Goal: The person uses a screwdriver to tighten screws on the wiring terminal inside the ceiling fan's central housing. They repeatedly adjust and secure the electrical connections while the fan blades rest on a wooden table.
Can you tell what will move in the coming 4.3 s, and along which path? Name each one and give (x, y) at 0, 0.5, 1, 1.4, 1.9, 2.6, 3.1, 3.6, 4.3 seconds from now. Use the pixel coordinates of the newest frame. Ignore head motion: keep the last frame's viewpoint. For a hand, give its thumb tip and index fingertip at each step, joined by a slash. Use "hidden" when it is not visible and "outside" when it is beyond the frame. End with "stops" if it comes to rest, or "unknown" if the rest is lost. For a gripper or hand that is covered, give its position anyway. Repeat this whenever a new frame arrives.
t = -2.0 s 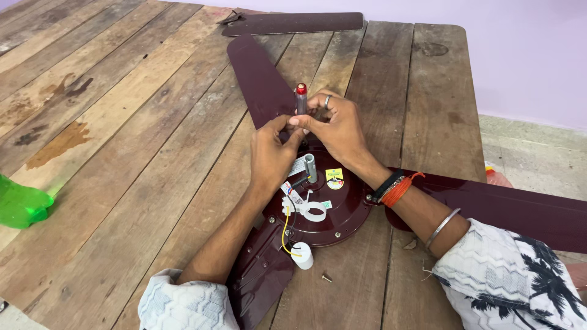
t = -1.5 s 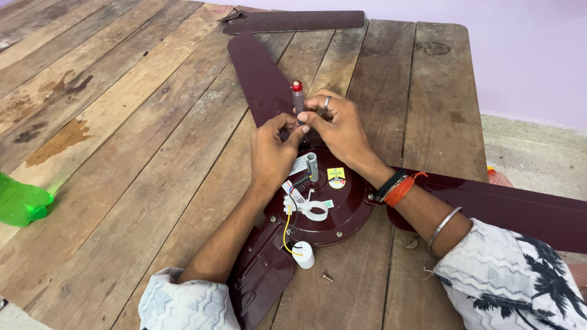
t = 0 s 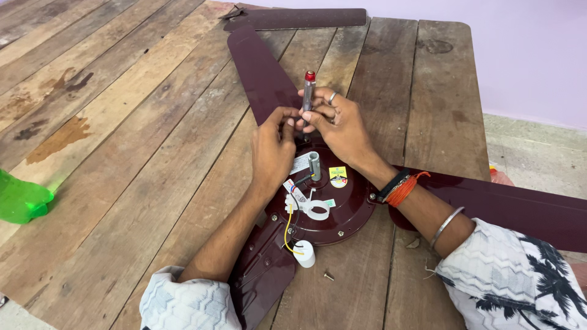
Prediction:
tester screwdriver with red cap: (308, 99) (306, 110) (347, 124) (329, 223) (342, 196) (358, 157) (375, 146) (369, 166) (368, 168)
white wiring terminal block with clip: (293, 203) (293, 203) (293, 203) (292, 198) (320, 201) (342, 186) (345, 171) (343, 166) (340, 173)
white cylindrical capacitor: (305, 254) (305, 254) (305, 254) (305, 254) (324, 255) (369, 233) (377, 215) stops
left hand: (290, 119)/(298, 113) (291, 121)/(299, 114) (292, 121)/(300, 115) (288, 113)/(296, 106) (279, 155)/(284, 140) (331, 199)/(328, 146) (333, 178)/(327, 166) (333, 181)/(328, 148) (340, 191)/(335, 154)
right hand: (306, 114)/(300, 92) (298, 123)/(299, 107) (327, 119)/(320, 108) (318, 227)/(308, 218) (334, 197)/(327, 190) (344, 158)/(340, 148) (364, 152)/(351, 135) (346, 165)/(345, 157) (342, 171)/(344, 161)

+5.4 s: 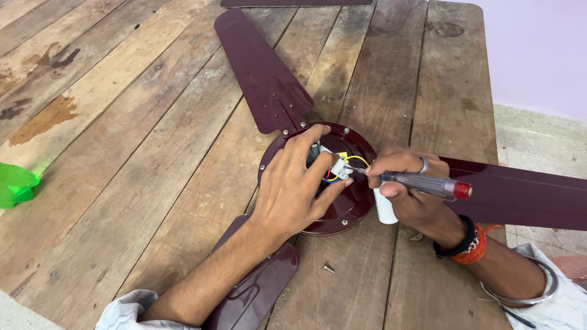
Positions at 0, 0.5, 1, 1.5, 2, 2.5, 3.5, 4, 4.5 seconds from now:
tester screwdriver with red cap: (415, 182) (408, 186) (397, 184) (407, 171) (402, 174) (394, 187) (377, 199) (380, 197) (380, 194)
left hand: (348, 184)/(329, 164) (347, 181)/(336, 156) (334, 179)/(342, 153) (335, 178)/(342, 153) (335, 178)/(344, 152) (334, 177)/(343, 152) (332, 181)/(342, 152) (332, 182)/(343, 154) (332, 185)/(344, 158)
right hand: (384, 191)/(371, 172) (364, 193)/(370, 164) (358, 182)/(412, 150) (378, 167)/(462, 157) (370, 174)/(444, 160) (363, 183)/(407, 180) (364, 214)/(381, 216) (362, 227)/(387, 214) (366, 222)/(395, 210)

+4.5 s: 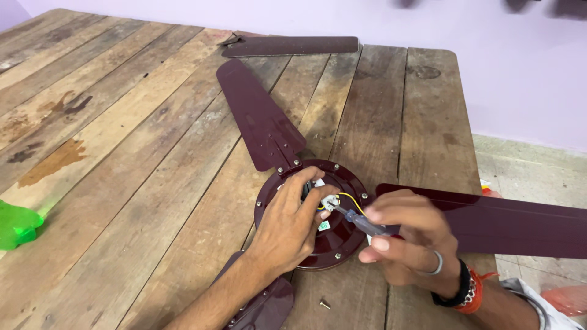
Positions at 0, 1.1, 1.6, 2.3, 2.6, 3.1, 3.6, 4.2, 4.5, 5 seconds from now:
tester screwdriver with red cap: (364, 224) (371, 233) (363, 228) (363, 228) (360, 235) (358, 235) (361, 227) stops
white cylindrical capacitor: hidden hidden (372, 254) (372, 250) (380, 240) (375, 243) (370, 246) stops
left hand: (323, 215)/(332, 190) (325, 215)/(332, 192) (324, 216)/(331, 193) (334, 221)/(331, 194) (333, 218)/(331, 191) (330, 215)/(330, 189) stops
right hand: (354, 250)/(377, 239) (365, 227)/(375, 241) (353, 229)/(374, 236) (369, 231)/(382, 237) (359, 244)/(369, 247) (369, 238)/(368, 246) (376, 229)/(381, 238) (342, 237)/(377, 223) (359, 230)/(380, 223) (352, 237)/(371, 215)

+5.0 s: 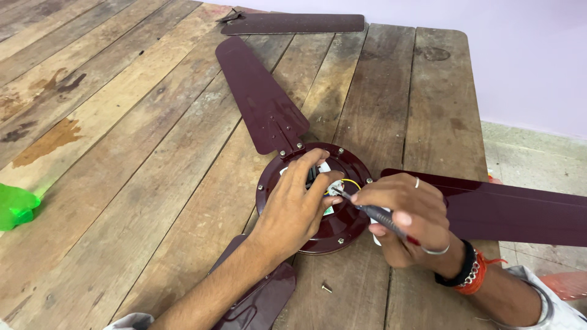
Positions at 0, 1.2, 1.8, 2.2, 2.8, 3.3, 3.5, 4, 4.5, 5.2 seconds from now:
tester screwdriver with red cap: (378, 215) (378, 214) (364, 189) (370, 179) (399, 171) (380, 200) (356, 192) (361, 184) (358, 194) (368, 170)
white wiring terminal block with clip: (335, 188) (337, 188) (337, 188) (339, 191) (341, 197) (333, 204) (334, 204) (343, 194) stops
left hand: (338, 200)/(339, 174) (337, 200)/(340, 175) (329, 203)/(350, 195) (347, 185)/(361, 162) (340, 184)/(355, 169) (309, 161)/(323, 145) (312, 157)/(320, 138) (336, 164)/(334, 136) (330, 157)/(341, 148) (314, 202)/(342, 149)
right hand: (364, 224)/(388, 202) (338, 213)/(354, 196) (345, 195)/(355, 182) (345, 191)/(358, 173) (367, 183)/(377, 166) (351, 183)/(349, 181) (339, 190)/(332, 171) (359, 181)/(340, 170) (360, 184)/(340, 188) (354, 176)/(347, 165)

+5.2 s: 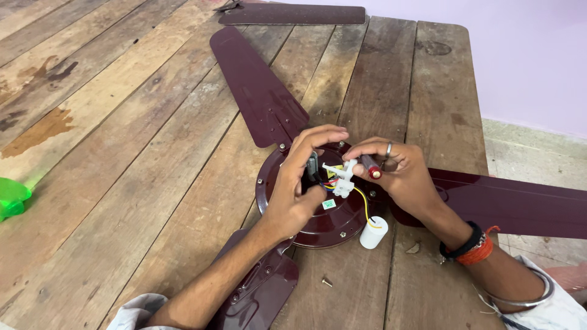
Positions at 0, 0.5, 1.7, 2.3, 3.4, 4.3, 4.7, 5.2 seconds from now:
tester screwdriver with red cap: (369, 164) (372, 155) (362, 167) (379, 151) (356, 107) (338, 117) (340, 119) (302, 131)
white wiring terminal block with clip: (343, 187) (338, 170) (331, 165) (328, 166) (329, 168) (332, 169) (331, 169) (330, 179)
white cylindrical capacitor: (373, 233) (373, 222) (362, 225) (366, 218) (367, 221) (370, 224) (370, 225) (368, 235)
left hand: (316, 195)/(344, 141) (354, 182)/(350, 155) (346, 172)/(329, 136) (345, 175)/(323, 125) (344, 177)/(312, 117) (347, 180)/(322, 123) (345, 177)/(326, 125) (309, 150)/(317, 124)
right hand: (355, 170)/(348, 159) (360, 163)/(353, 160) (350, 170)/(341, 150) (358, 154)/(356, 140) (339, 130)/(360, 74) (333, 149)/(332, 131) (332, 150)/(336, 132) (319, 163)/(320, 146)

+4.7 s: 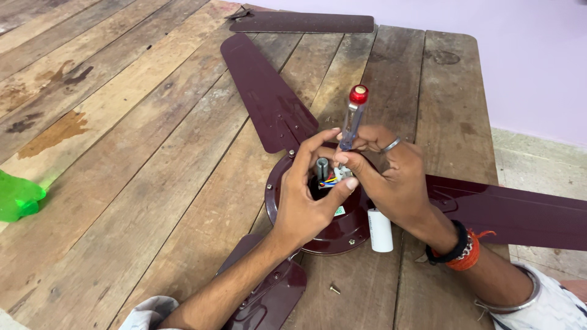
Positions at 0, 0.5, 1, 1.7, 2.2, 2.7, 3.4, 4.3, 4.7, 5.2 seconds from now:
tester screwdriver with red cap: (351, 125) (315, 135) (344, 122) (348, 154) (338, 135) (332, 141) (283, 133) (330, 126) (314, 142) (319, 136)
white cylindrical capacitor: (381, 230) (378, 240) (375, 240) (363, 248) (375, 216) (371, 213) (368, 226) (369, 241) (364, 241) (364, 247)
left hand: (356, 182)/(338, 130) (323, 154)/(329, 129) (345, 131)/(357, 123) (347, 166)/(355, 149) (360, 155)/(352, 149) (351, 155)/(341, 149) (307, 151)/(316, 132) (329, 150)/(342, 140) (326, 148)/(322, 139) (321, 142)/(326, 137)
right hand: (343, 155)/(347, 138) (330, 168)/(331, 151) (340, 165)/(341, 154) (336, 178)/(335, 174) (342, 162)/(342, 156) (343, 165)/(347, 164) (333, 162)/(336, 154) (333, 162)/(325, 149) (320, 162)/(318, 158) (321, 164)/(314, 156)

